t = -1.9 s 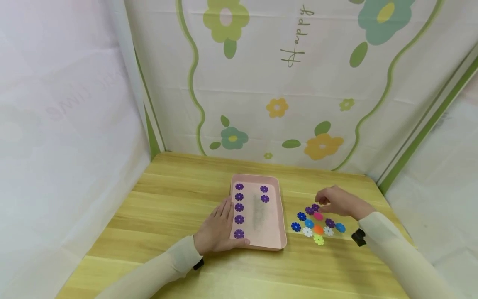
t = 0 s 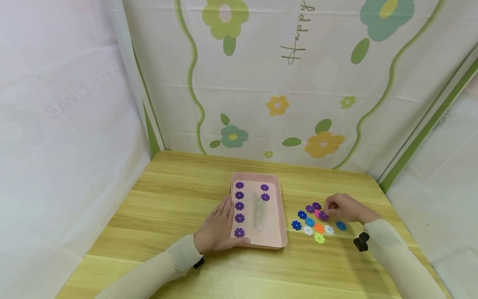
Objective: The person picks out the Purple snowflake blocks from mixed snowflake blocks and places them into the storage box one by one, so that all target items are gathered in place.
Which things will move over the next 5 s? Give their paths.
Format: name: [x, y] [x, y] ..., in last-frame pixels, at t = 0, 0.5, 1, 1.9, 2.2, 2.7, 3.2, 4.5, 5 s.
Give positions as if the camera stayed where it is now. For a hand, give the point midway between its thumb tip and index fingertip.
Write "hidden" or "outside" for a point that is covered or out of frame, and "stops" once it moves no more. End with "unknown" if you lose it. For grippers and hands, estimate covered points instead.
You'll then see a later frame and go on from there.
purple snowflake block: [323, 216] [294, 205] [270, 204] [266, 208] stops
purple snowflake block: [316, 206] [316, 206] [316, 206] [316, 206] [316, 206] [316, 206] [316, 206] [317, 204] [297, 204]
right hand: [327, 215] [298, 203] [271, 201] [266, 200] [281, 196] [312, 202] [318, 206] [320, 204] [300, 203]

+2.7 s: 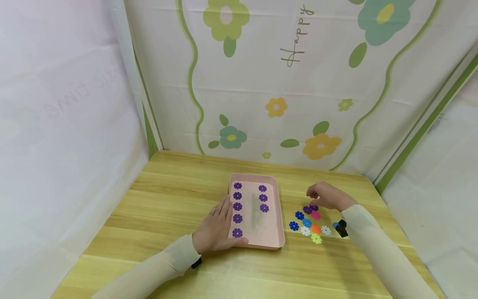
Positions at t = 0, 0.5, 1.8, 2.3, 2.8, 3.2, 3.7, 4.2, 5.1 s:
purple snowflake block: [314, 208] [313, 207] [314, 205] [295, 204] [269, 211] [266, 218] stops
right hand: [309, 203] [315, 207] [318, 205] [297, 204] [271, 210] [267, 217] [264, 215] [278, 204] [310, 208]

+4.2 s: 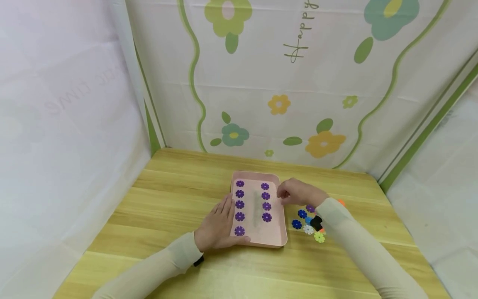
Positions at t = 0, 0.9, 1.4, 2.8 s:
purple snowflake block: [310, 208] [310, 208] [310, 207] [281, 214]
right hand: [281, 203] [313, 207] [310, 213] [282, 213]

